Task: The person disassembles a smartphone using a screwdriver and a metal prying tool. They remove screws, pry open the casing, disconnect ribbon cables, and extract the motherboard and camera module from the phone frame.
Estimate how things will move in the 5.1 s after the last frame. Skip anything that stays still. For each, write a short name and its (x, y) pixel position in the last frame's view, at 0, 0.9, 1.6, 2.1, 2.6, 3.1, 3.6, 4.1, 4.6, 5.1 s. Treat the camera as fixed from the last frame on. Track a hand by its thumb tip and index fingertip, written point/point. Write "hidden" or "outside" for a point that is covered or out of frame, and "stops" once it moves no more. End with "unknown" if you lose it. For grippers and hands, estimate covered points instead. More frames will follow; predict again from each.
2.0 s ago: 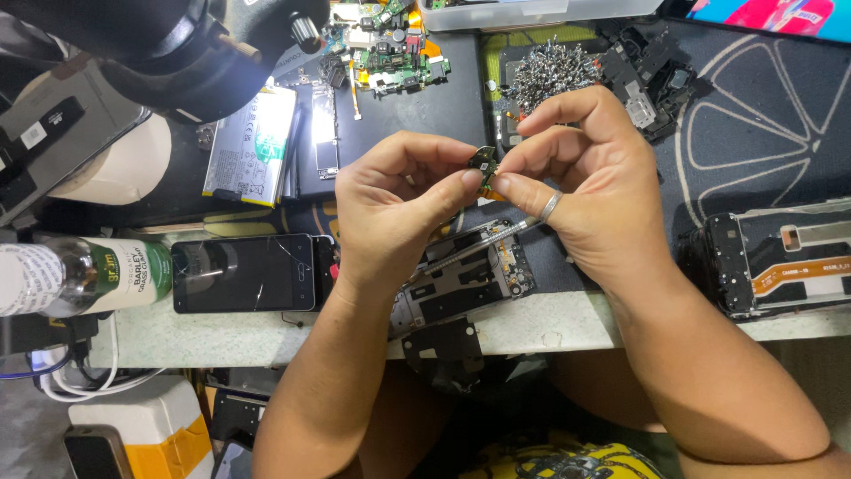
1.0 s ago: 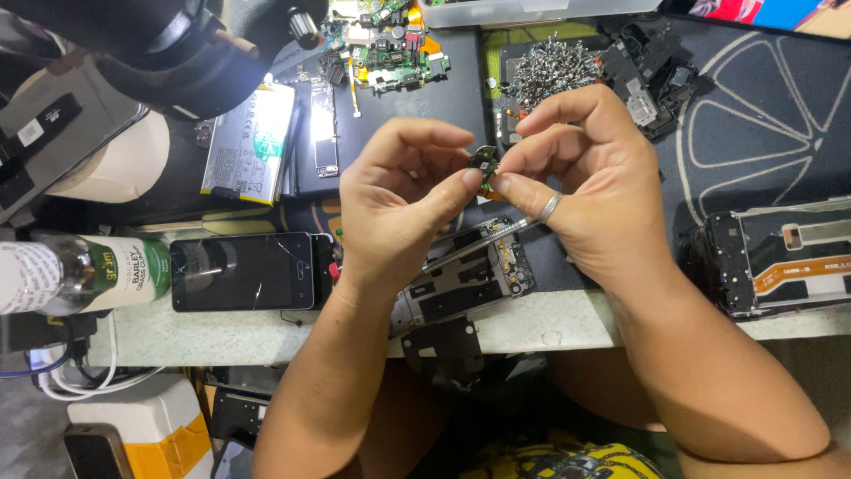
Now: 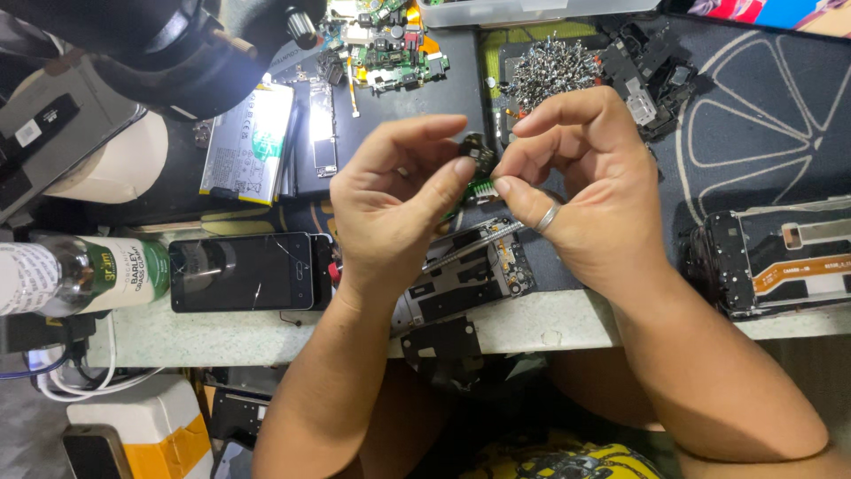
small circuit board with orange flex cable: (477, 158) (479, 166) (488, 168) (491, 172) (492, 170) (490, 174) (487, 163) (488, 165) stops
left hand: (467, 167)/(452, 126) (464, 181)/(459, 150) (471, 186)/(469, 158) (476, 188)/(473, 157) (475, 187)/(477, 156) (483, 193)/(448, 123) (482, 180)/(421, 97) (478, 182)/(423, 89) (481, 183)/(426, 93) (485, 185)/(429, 94)
right hand: (497, 188)/(535, 135) (494, 193)/(546, 198) (504, 188)/(573, 128) (501, 193)/(559, 121) (505, 190)/(552, 116) (503, 191)/(556, 132) (501, 184)/(547, 120) (507, 187)/(548, 117) (509, 185)/(550, 119) (505, 188)/(543, 126)

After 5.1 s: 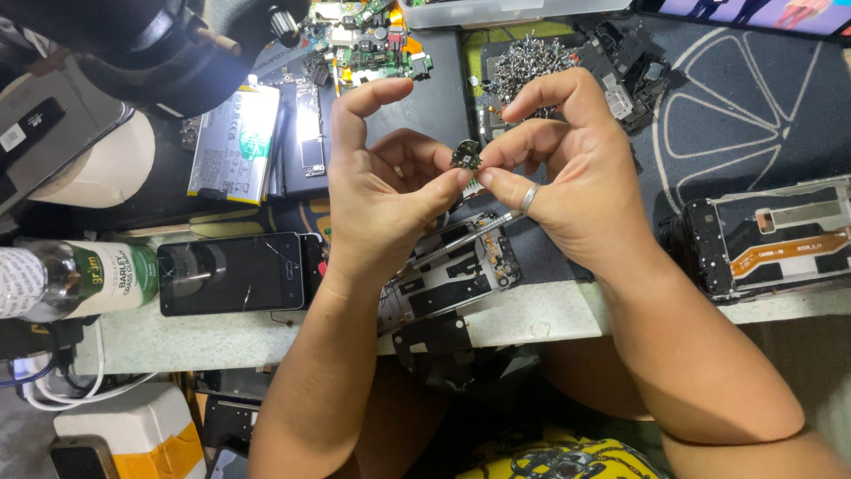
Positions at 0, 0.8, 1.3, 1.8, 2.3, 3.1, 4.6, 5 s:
small circuit board with orange flex cable: (465, 158) (466, 154) (463, 156) (451, 165) (457, 164) (447, 173) (475, 167) (478, 176)
left hand: (464, 173)/(405, 86) (465, 167)/(400, 99) (469, 169)/(417, 107) (452, 175)/(433, 138) (460, 178)/(412, 109) (459, 189)/(418, 138) (467, 177)/(459, 161) (470, 185)/(462, 164)
right hand: (484, 176)/(518, 113) (484, 176)/(525, 110) (481, 168)/(526, 108) (478, 186)/(524, 132) (482, 172)/(527, 110) (474, 183)/(502, 135) (481, 190)/(491, 162) (483, 198)/(493, 172)

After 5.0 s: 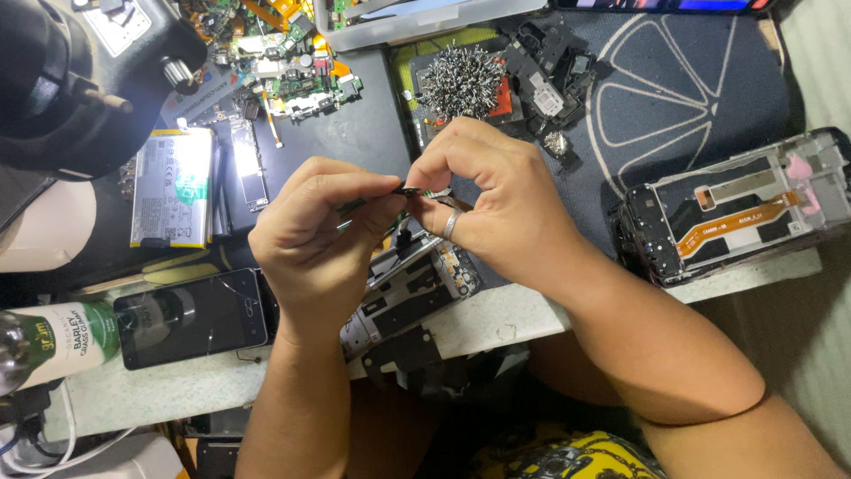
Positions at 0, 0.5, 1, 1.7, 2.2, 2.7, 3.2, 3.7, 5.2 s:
small circuit board with orange flex cable: (407, 193) (418, 204) (408, 195) (416, 203) (419, 208) (395, 186) (387, 181) (385, 189) (342, 161)
left hand: (402, 202)/(386, 185) (410, 212)/(394, 199) (403, 207)/(386, 194) (412, 209)/(393, 191) (410, 215)/(391, 198) (390, 210)/(369, 184) (385, 191)/(317, 162) (381, 201)/(324, 185) (329, 161)/(280, 135)
right hand: (418, 213)/(421, 187) (421, 222)/(422, 199) (408, 209)/(411, 182) (424, 223)/(422, 197) (425, 228)/(423, 202) (411, 204)/(415, 183) (406, 206)/(414, 187) (404, 219)/(412, 202) (429, 159)/(424, 145)

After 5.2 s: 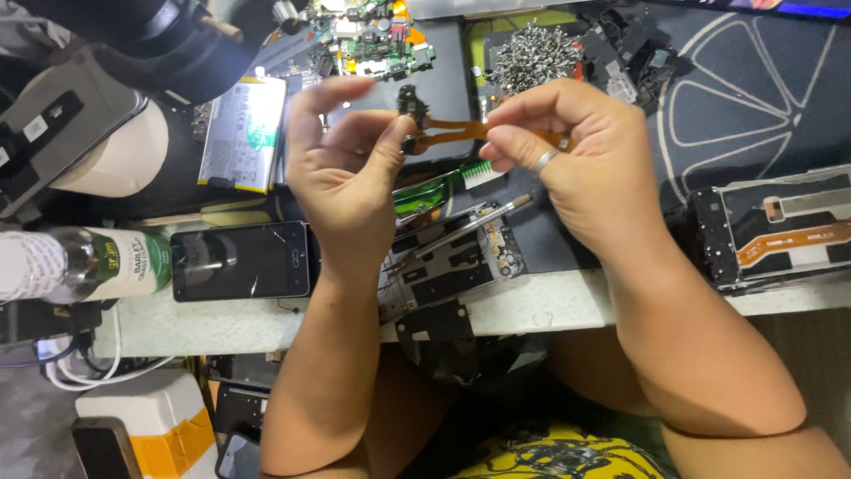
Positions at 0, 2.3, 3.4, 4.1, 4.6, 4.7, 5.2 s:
metal prying tool: (463, 232) (463, 232) (460, 241) (436, 230) (355, 209) (322, 209) (365, 228)
left hand: (403, 121)/(362, 90) (346, 108)/(324, 107) (426, 274)/(412, 269) (387, 263)/(403, 233) (336, 269)/(336, 242) (323, 263)/(318, 244) (342, 266)/(342, 252)
right hand: (498, 131)/(496, 117) (416, 162)/(463, 142) (506, 339)/(508, 313) (518, 351)/(501, 322) (526, 384)/(522, 369) (524, 425)/(512, 413) (470, 309)/(445, 252)

